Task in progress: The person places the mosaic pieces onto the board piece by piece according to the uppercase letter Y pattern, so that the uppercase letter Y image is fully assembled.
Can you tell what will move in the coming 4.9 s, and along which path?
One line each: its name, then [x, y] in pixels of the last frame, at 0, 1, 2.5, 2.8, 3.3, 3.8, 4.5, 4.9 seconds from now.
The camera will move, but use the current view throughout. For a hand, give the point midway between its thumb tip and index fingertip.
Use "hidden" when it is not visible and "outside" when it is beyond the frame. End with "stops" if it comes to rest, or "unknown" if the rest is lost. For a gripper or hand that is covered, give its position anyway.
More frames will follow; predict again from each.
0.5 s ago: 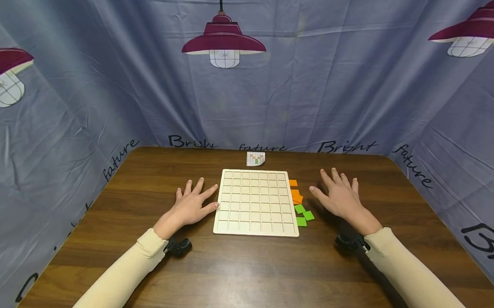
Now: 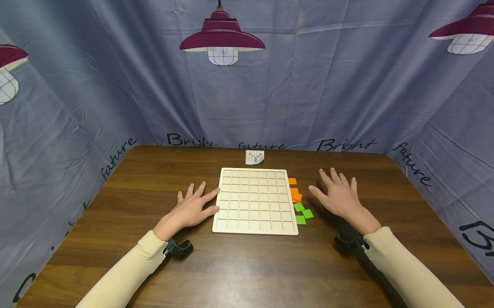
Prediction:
right hand: [321, 178] [317, 183] [310, 200] [309, 203] [308, 210] [309, 215] stops

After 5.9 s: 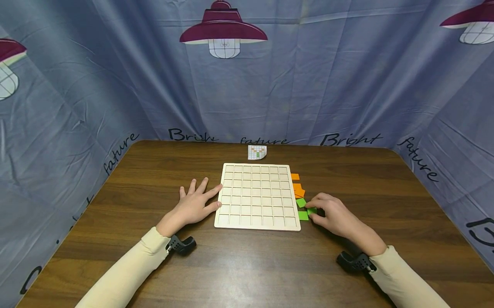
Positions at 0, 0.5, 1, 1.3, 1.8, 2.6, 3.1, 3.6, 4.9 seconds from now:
green square mosaic tile: [312, 211] [307, 207] [291, 204] [281, 202] [264, 204] [256, 208] stops
right hand: [313, 212] [308, 208] [291, 206] [281, 204] [264, 206] [257, 209] stops

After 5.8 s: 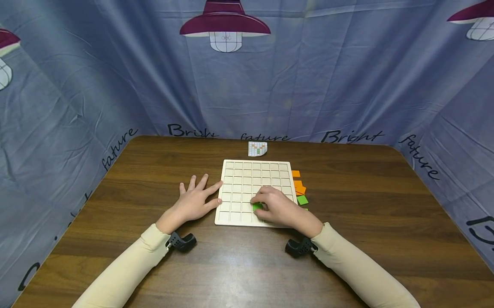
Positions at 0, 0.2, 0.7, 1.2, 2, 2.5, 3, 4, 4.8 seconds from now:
right hand: [257, 208] [258, 207] [264, 204] [288, 199] [306, 206] [306, 210] stops

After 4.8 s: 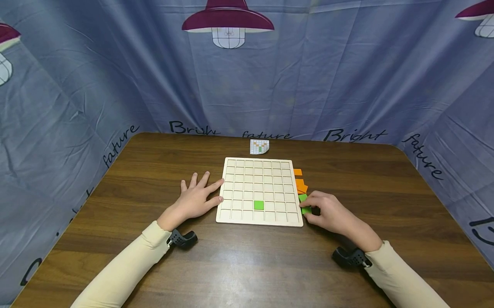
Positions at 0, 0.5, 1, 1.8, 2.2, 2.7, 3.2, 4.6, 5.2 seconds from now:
green square mosaic tile: [306, 210] [306, 210] [306, 209] [288, 200] [277, 198] [264, 194] [258, 195] stops
right hand: [307, 212] [308, 211] [307, 211] [289, 201] [278, 199] [265, 196] [259, 195] stops

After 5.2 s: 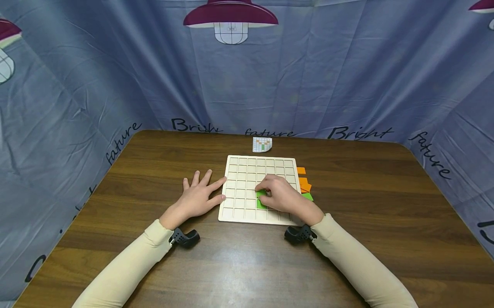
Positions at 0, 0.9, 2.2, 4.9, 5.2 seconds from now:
right hand: [262, 194] [263, 194] [263, 193] [315, 198] [314, 198]

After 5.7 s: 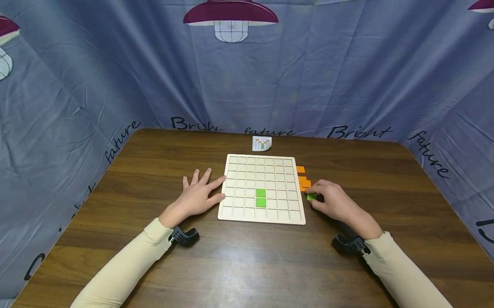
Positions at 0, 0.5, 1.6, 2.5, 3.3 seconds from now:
green square mosaic tile: [312, 197] [311, 197] [306, 194] [278, 189] [261, 181]
right hand: [313, 197] [313, 197] [308, 196] [279, 191] [261, 182]

